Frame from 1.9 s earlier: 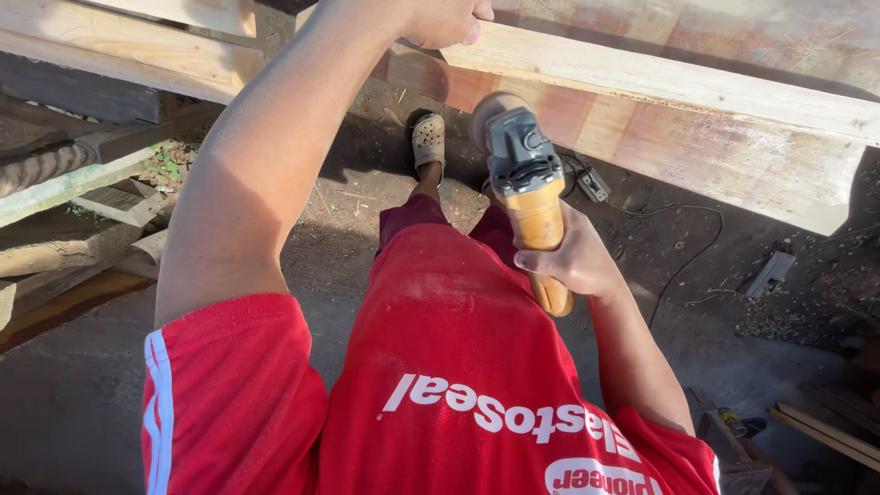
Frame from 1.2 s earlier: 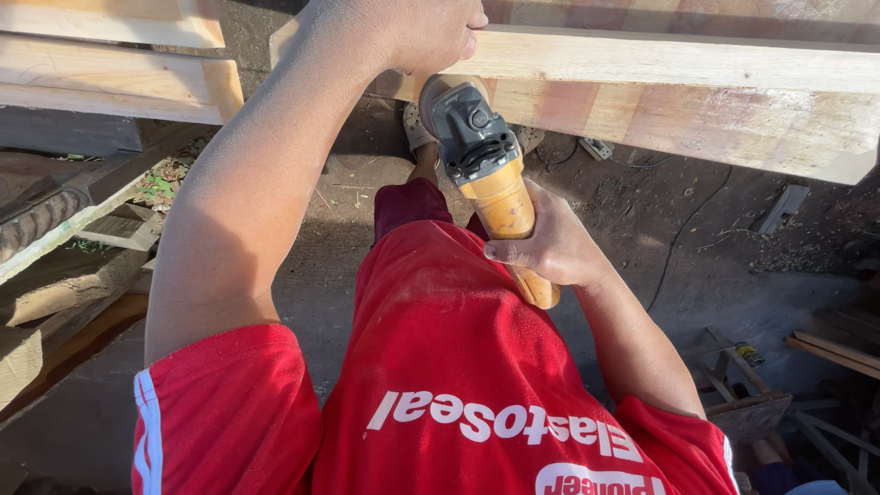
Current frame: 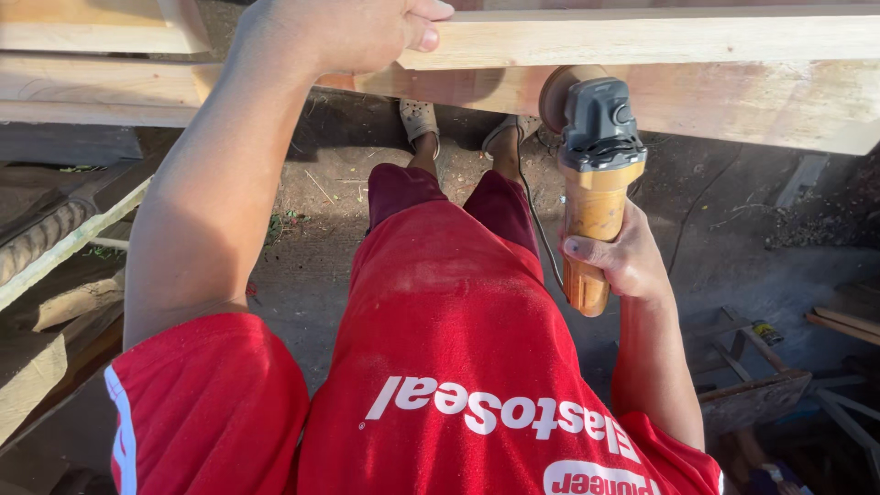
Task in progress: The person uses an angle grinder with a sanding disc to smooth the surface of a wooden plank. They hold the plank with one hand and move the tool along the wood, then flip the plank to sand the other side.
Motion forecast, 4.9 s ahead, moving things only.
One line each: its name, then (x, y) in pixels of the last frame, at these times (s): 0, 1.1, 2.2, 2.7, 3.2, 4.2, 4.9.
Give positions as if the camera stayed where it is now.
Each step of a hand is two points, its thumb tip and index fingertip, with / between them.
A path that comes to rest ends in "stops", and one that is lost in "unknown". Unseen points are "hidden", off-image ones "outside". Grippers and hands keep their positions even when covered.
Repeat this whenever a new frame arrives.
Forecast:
yellow angle grinder with sanding disc: (598, 186) (584, 200) (673, 209) (691, 205) (826, 201) (630, 207) (538, 185)
long pale wooden plank: (646, 39) (548, 57) (570, 66) (580, 70) (569, 64) (654, 53) (685, 39)
left hand: (427, 31)/(434, 15) (383, 101)/(384, 30) (472, 97)/(493, 24) (471, 106)/(480, 55) (436, 103)/(457, 60) (495, 47)/(492, 18) (581, 38)/(566, 23)
right hand: (566, 247)/(573, 208) (553, 255)/(561, 218) (641, 263)/(649, 225) (663, 262)/(669, 215) (784, 247)/(785, 215) (618, 265)/(614, 214) (536, 242)/(534, 189)

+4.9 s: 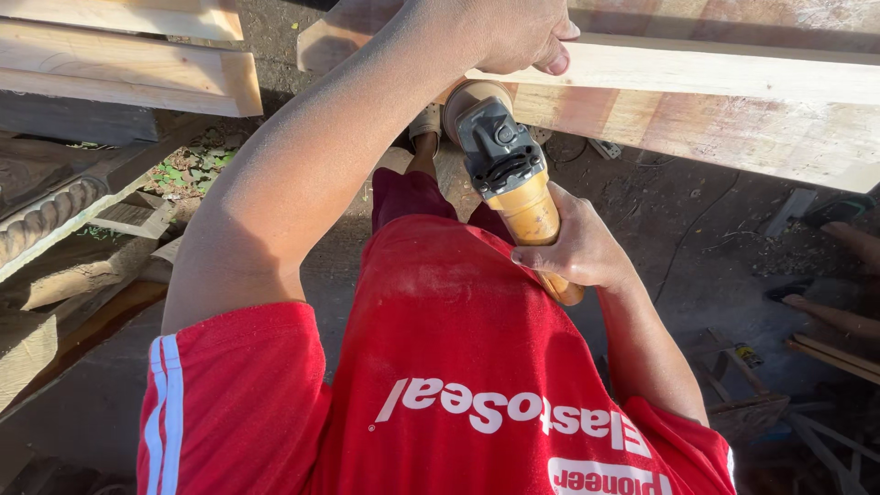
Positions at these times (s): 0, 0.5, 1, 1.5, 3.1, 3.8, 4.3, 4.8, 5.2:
yellow angle grinder with sanding disc: (521, 202) (551, 193) (525, 188) (623, 219) outside (806, 251) (834, 214) (531, 148) (568, 145)
long pale wooden plank: (674, 69) (688, 58) (671, 69) (639, 93) (620, 82) outside outside (693, 35) (693, 35)
left hand: (572, 59)/(559, 43) (580, 58)/(579, 30) (546, 54)/(522, 45) (492, 79)/(505, 49) (428, 117)/(424, 12) outside outside (515, 187)/(532, 160) (557, 173)/(572, 166)
right hand: (515, 259)/(517, 206) (531, 255)/(536, 204) (513, 252)/(521, 198) (587, 271)/(597, 231) (870, 301)/(854, 270) (779, 277)/(765, 247) (783, 269)/(777, 228) (522, 215)/(519, 164) (543, 203)/(549, 156)

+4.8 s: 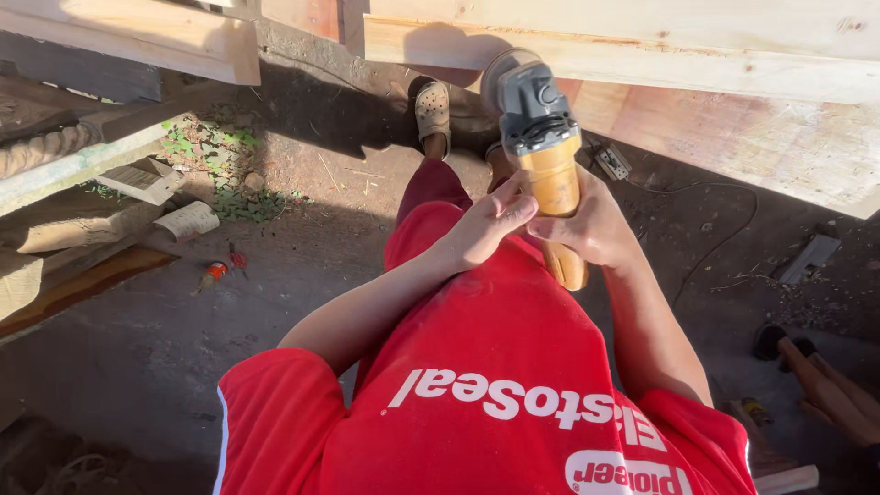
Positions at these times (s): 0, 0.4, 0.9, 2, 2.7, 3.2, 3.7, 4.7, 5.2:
yellow angle grinder with sanding disc: (547, 165) (583, 164) (501, 158) (495, 150) (731, 153) (629, 158) (832, 189) (778, 122) outside
left hand: (529, 202)/(546, 177) (571, 190)/(584, 185) (496, 185)/(519, 181) (491, 180)/(514, 179) (705, 177)/(702, 183) (621, 182)/(624, 181) (557, 129)/(573, 78) outside (685, 172)/(755, 124)
right hand: (535, 229)/(534, 179) (556, 218)/(563, 174) (499, 217)/(514, 172) (499, 209)/(515, 167) (691, 203)/(696, 171) (621, 215)/(631, 171) (790, 224)/(791, 200) (738, 173)/(745, 132) (859, 167)/(846, 148)

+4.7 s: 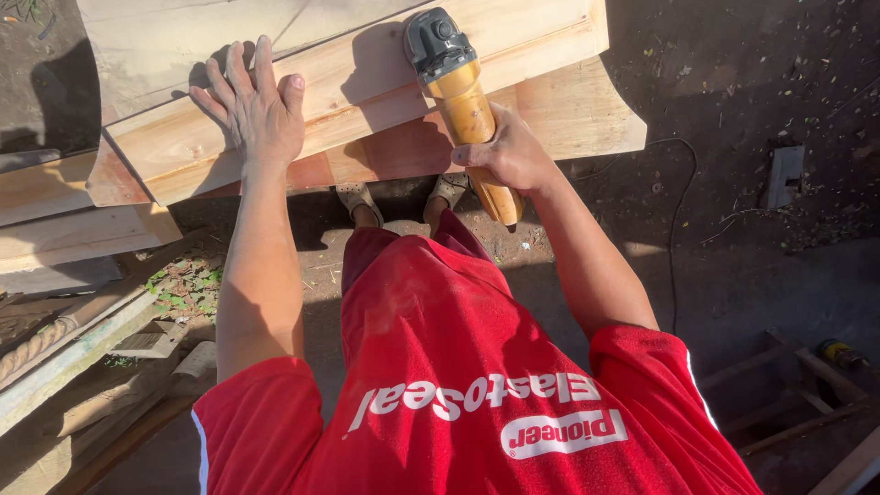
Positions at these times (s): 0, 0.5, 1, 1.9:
yellow angle grinder with sanding disc: (461, 103) (621, 76) (581, 179) (451, 294)
long pale wooden plank: (364, 89) (364, 89) (364, 89) outside
left hand: (296, 81)/(263, 48) (445, 170)/(452, 112) (455, 178)/(505, 122) (138, 34)/outside
right hand: (452, 156)/(453, 121) (591, 101)/(589, 88) (573, 191)/(557, 169) (455, 296)/(446, 280)

